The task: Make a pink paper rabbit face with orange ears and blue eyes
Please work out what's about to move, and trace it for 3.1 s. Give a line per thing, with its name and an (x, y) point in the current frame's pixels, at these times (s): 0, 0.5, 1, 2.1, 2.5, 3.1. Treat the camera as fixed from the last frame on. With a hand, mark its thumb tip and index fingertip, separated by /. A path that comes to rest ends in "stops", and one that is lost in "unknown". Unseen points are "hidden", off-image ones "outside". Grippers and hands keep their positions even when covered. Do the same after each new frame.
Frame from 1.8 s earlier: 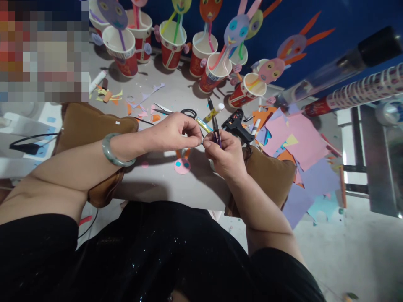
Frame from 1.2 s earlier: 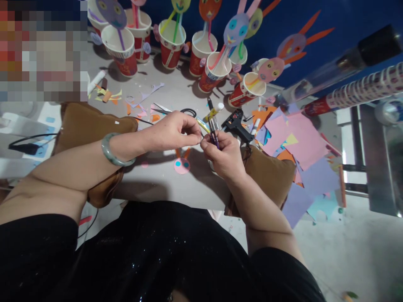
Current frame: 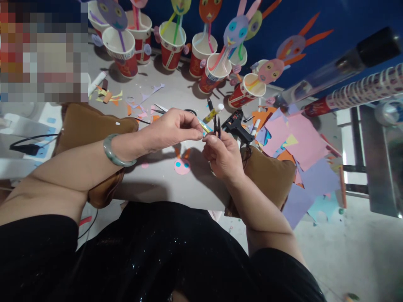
purple-handled thread snips: (217, 130) (209, 140) (208, 140) (218, 135) stops
right hand: (209, 133)/(205, 142) (214, 131)/(200, 148) (216, 130)/(200, 149) (220, 128)/(208, 142) (206, 134)/(207, 138) (203, 134)/(207, 138)

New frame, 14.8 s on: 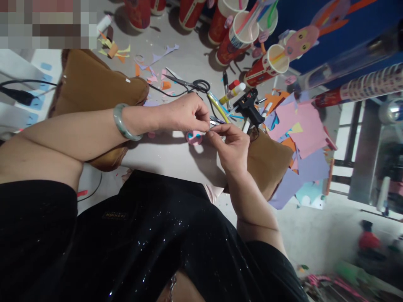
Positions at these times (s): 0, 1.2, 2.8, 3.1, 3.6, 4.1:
right hand: (207, 131)/(209, 132) (194, 142)/(198, 146) (191, 142)/(196, 149) (192, 143)/(194, 148) (196, 153)/(193, 151) (189, 157)/(192, 144)

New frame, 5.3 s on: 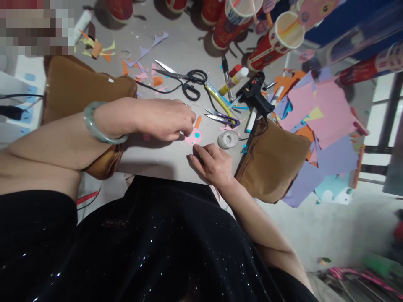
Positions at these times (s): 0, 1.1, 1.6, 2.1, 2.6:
left hand: (180, 134)/(178, 139) (192, 84)/(200, 89) (150, 4)/(144, 27) (142, 45)/(149, 52) (141, 54)/(147, 57)
right hand: (191, 156)/(193, 145) (192, 154)/(194, 144) (211, 167)/(210, 166) (216, 160)/(212, 162) (215, 159)/(213, 160)

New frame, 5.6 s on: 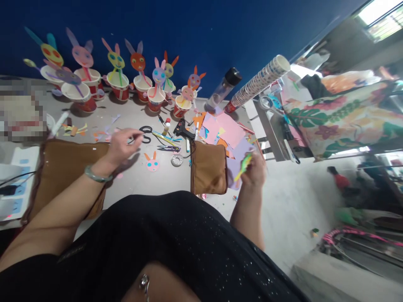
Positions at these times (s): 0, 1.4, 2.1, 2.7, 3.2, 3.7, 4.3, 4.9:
bunch of green and yellow straws: hidden (156, 182) (155, 175) (158, 161) (152, 159) (157, 177) (152, 184) (157, 178)
left hand: (141, 136)/(143, 136) (175, 176)/(164, 180) (170, 168)/(167, 167) (163, 152)/(158, 155) (157, 143)/(154, 148) (168, 163)/(161, 169) (170, 176)/(162, 176) (165, 175)/(167, 170)

